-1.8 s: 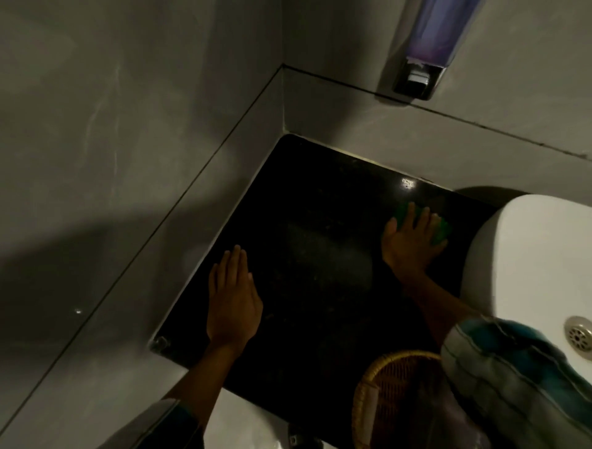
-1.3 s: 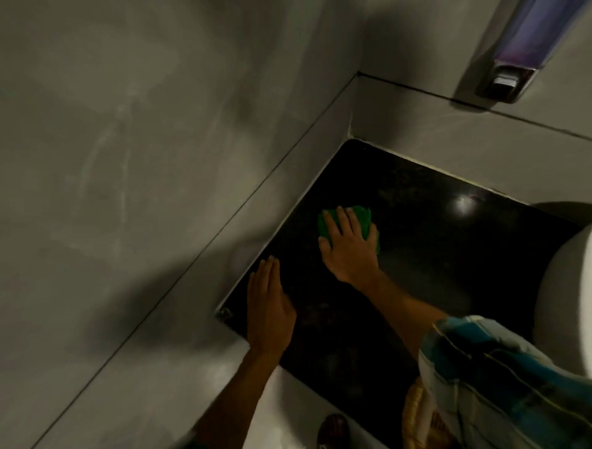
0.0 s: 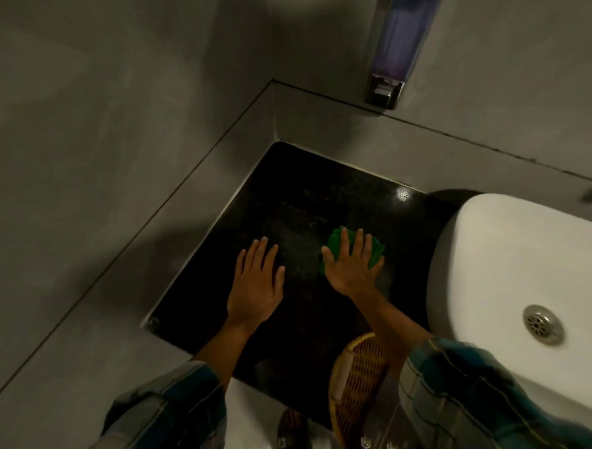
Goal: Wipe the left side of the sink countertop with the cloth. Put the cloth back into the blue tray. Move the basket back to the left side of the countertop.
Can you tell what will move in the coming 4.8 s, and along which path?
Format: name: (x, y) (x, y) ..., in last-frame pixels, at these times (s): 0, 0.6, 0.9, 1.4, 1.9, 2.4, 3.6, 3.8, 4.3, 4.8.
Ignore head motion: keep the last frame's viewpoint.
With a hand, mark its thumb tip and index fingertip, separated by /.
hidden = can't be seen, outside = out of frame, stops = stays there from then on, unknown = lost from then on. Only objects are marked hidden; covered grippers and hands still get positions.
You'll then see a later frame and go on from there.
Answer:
round wicker basket with toiletries: (381, 396) (381, 396) (381, 396) (381, 396) (381, 396) (381, 396) (349, 373) (297, 325) (282, 315) (282, 315)
folded green cloth: (353, 252) (346, 267) (402, 304) outside outside (395, 250) (333, 238) (333, 238) (333, 238) (368, 237)
left hand: (281, 269)/(272, 249) (347, 256)/(339, 257) (411, 296)/(388, 264) outside outside (380, 275)/(388, 254) (306, 328)/(297, 314) (255, 284)/(249, 279) (305, 232)/(298, 223) (360, 231)/(359, 212)
right hand: (326, 246)/(344, 229) (345, 273)/(350, 268) (420, 321)/(453, 295) outside outside (408, 280)/(410, 258) (416, 394)/(416, 372) (362, 339)/(356, 329) (349, 245)/(366, 243) (363, 248)/(374, 236)

